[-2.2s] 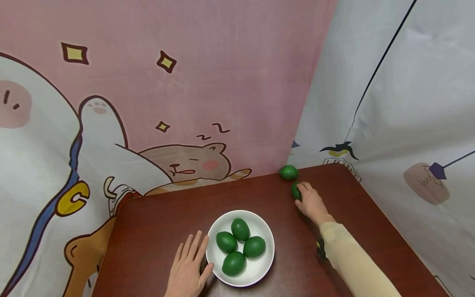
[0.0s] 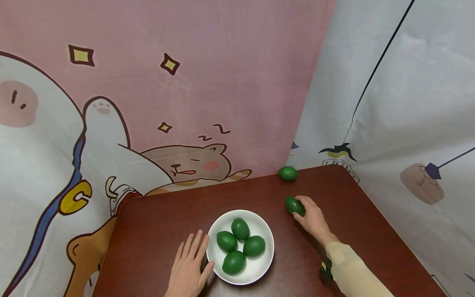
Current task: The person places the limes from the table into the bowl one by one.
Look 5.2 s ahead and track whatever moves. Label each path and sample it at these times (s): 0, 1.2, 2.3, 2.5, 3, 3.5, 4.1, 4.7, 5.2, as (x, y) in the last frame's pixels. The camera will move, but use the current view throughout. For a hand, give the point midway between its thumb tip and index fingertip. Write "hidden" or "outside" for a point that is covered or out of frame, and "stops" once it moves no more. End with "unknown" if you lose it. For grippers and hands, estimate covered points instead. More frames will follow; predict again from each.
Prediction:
green lime: (295, 206) (286, 211) (272, 221) (271, 223) (268, 230) (265, 236) (262, 242) (261, 247) (259, 253)
right hand: (300, 206) (293, 212) (278, 222) (277, 224) (274, 230) (272, 236) (269, 240) (265, 246) (262, 251)

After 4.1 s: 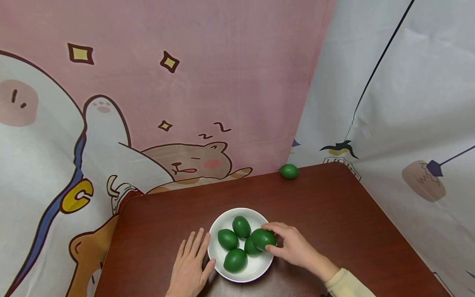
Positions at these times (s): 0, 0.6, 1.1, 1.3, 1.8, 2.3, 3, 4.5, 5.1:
green lime: (263, 240) (262, 245) (260, 250) (259, 252) (256, 258) (253, 263) stops
right hand: (270, 238) (266, 244) (263, 248) (262, 250) (259, 256) (261, 248) (272, 228) (290, 202) (294, 196)

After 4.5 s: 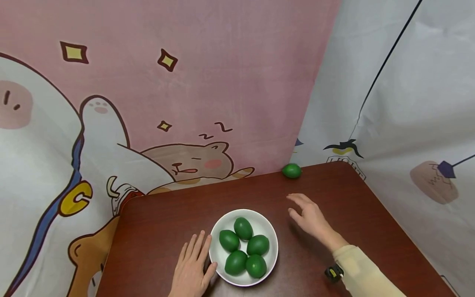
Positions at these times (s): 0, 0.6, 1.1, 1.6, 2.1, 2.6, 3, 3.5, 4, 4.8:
right hand: (294, 203) (297, 197) (299, 190) (300, 185) (299, 179) (299, 175) (297, 173) (296, 171) (295, 172) (298, 177)

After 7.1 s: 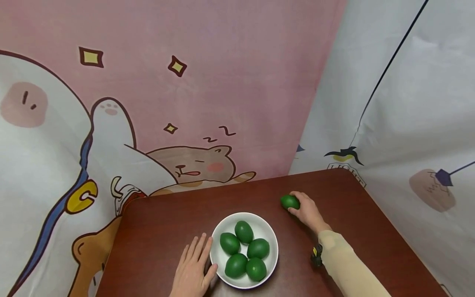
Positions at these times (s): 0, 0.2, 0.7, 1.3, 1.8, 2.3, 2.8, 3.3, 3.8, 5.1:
green lime: (290, 202) (290, 203) (289, 205) (288, 207) (286, 208) (282, 212) (281, 214) (279, 217) (274, 219) (266, 228)
right hand: (295, 202) (294, 203) (295, 204) (294, 206) (291, 208) (288, 212) (287, 215) (284, 216) (280, 219) (270, 227)

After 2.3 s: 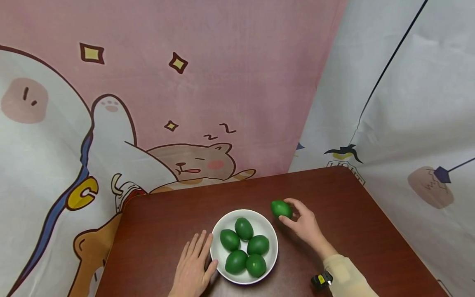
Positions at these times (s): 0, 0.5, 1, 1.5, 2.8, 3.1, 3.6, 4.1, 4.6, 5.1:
green lime: (282, 210) (281, 211) (278, 214) (274, 216) (266, 225) (263, 228) (260, 231) (257, 233) (254, 236) (251, 240)
right hand: (288, 210) (287, 212) (283, 214) (280, 216) (270, 224) (267, 227) (263, 230) (261, 232) (255, 235) (251, 238)

